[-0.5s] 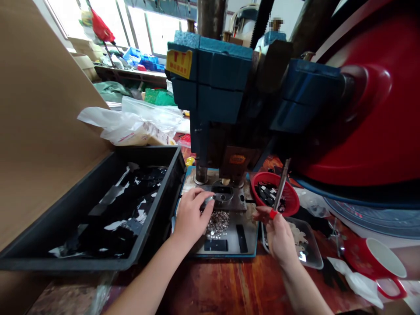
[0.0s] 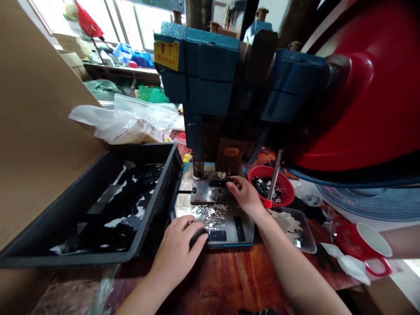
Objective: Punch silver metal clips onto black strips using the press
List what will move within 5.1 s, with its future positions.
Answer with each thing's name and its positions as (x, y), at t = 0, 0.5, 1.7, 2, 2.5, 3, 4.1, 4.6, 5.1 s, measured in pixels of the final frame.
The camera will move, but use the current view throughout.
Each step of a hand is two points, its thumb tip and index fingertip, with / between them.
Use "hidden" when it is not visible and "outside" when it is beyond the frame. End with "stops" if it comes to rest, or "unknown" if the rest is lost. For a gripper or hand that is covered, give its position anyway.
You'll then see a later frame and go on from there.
black strip: (219, 183) (258, 188) hidden hidden hidden hidden hidden hidden hidden
black strip: (198, 235) (201, 241) (218, 220) (219, 182) (217, 179) (219, 183) (219, 183) (219, 183) (216, 182)
left hand: (203, 234)/(205, 228) (209, 241)/(208, 233) (209, 220)/(209, 220) (214, 183)/(214, 183) (214, 179)/(215, 176) (203, 217)/(205, 217) (218, 241)/(222, 239) (202, 225)/(201, 221) (202, 221)/(199, 220)
right hand: (231, 183)/(231, 183) (260, 193)/(261, 190) (226, 191)/(220, 185) (225, 186)/(223, 186) (225, 179)/(223, 177) (247, 202)/(241, 201) (238, 246)/(234, 246) (235, 215)/(234, 219) (220, 186)/(220, 186)

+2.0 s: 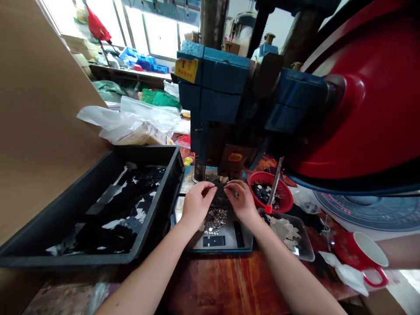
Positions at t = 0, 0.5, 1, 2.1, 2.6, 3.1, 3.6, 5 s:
left hand: (215, 187)/(215, 187) (215, 183)/(216, 180) (203, 220)/(205, 221) (217, 245)/(221, 243) (202, 229)/(200, 225) (201, 224)/(199, 224) (202, 198)/(205, 193) (214, 184)/(217, 181)
right hand: (226, 190)/(223, 190) (225, 184)/(223, 181) (247, 207)/(241, 206) (237, 251)/(233, 251) (235, 219)/(233, 224) (220, 190)/(220, 190) (220, 194)/(218, 188) (222, 197)/(221, 188)

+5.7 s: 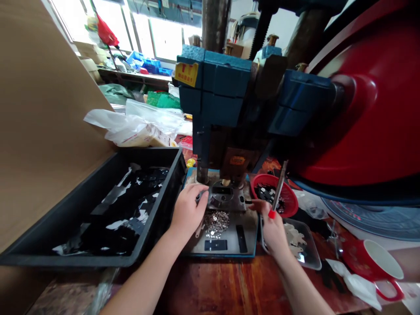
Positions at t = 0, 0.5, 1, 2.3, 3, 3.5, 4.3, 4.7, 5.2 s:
black strip: (216, 245) (216, 245) (216, 245) (219, 242) (215, 224) (220, 187) stops
left hand: (206, 192)/(209, 189) (200, 233)/(204, 229) (207, 247)/(208, 241) (208, 236)/(214, 237) (205, 223)/(208, 216) (217, 187)/(218, 184) (206, 204)/(207, 203) (198, 231)/(198, 225) (198, 232)/(199, 224)
right hand: (262, 204)/(251, 202) (269, 216)/(256, 214) (229, 187)/(231, 188) (224, 188)/(223, 188) (223, 222)/(219, 218) (228, 188)/(227, 187) (249, 202)/(244, 201) (252, 226)/(244, 218) (251, 223)/(243, 216)

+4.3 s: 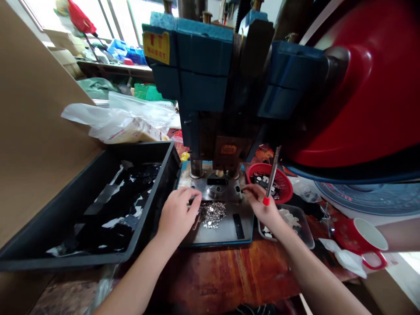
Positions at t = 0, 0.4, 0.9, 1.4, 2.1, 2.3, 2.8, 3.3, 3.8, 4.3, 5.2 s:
left hand: (201, 196)/(202, 195) (195, 223)/(195, 218) (195, 224)/(196, 217) (196, 224)/(197, 215) (195, 225)/(198, 213) (196, 224)/(199, 213) (196, 223)/(198, 217) (195, 220)/(199, 215) (203, 188)/(205, 183) (206, 181)/(206, 178) (211, 179)/(212, 177)
right hand: (245, 192)/(240, 191) (248, 215)/(240, 207) (248, 212)/(240, 205) (243, 213)/(235, 208) (235, 225)/(230, 221) (233, 238)/(229, 233) (233, 244)/(227, 244) (224, 185)/(223, 185) (218, 188)/(215, 182) (218, 188)/(215, 183) (223, 188)/(219, 181)

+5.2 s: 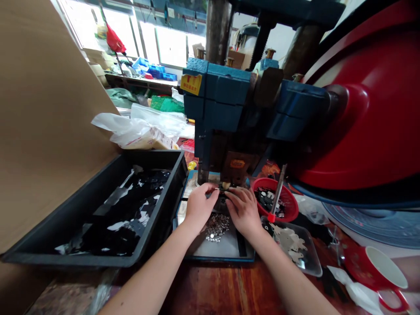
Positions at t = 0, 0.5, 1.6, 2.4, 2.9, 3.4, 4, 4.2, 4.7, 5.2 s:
left hand: (217, 190)/(218, 188) (216, 191)/(217, 188) (221, 201)/(223, 195) (220, 204)/(219, 193) (221, 204)/(221, 194) (220, 204)/(222, 194) (208, 218)/(208, 208) (207, 224)/(208, 211) (203, 225)/(205, 215) (207, 225)/(210, 218)
right hand: (229, 200)/(225, 193) (224, 202)/(223, 193) (274, 219)/(257, 215) (227, 200)/(223, 192) (227, 201)/(225, 192) (226, 201)/(223, 194) (278, 224)/(263, 219) (272, 219)/(259, 217) (243, 198)/(240, 196) unknown

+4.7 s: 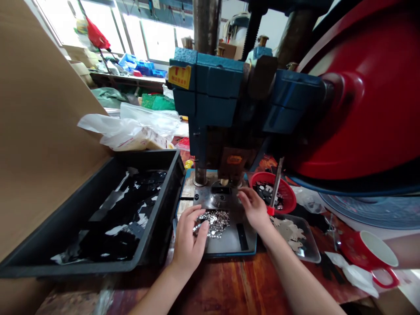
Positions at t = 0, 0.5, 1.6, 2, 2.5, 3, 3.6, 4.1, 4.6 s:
black strip: (242, 236) (242, 236) (226, 249) (199, 230) (208, 218) (206, 219) (214, 223) (217, 190) (219, 187)
left hand: (203, 224)/(205, 213) (208, 223)/(210, 216) (217, 259)/(223, 249) (202, 240)/(200, 230) (207, 220)/(209, 212) (205, 225)/(205, 209) (211, 226)/(211, 210) (219, 191)/(220, 188) (216, 189)/(221, 182)

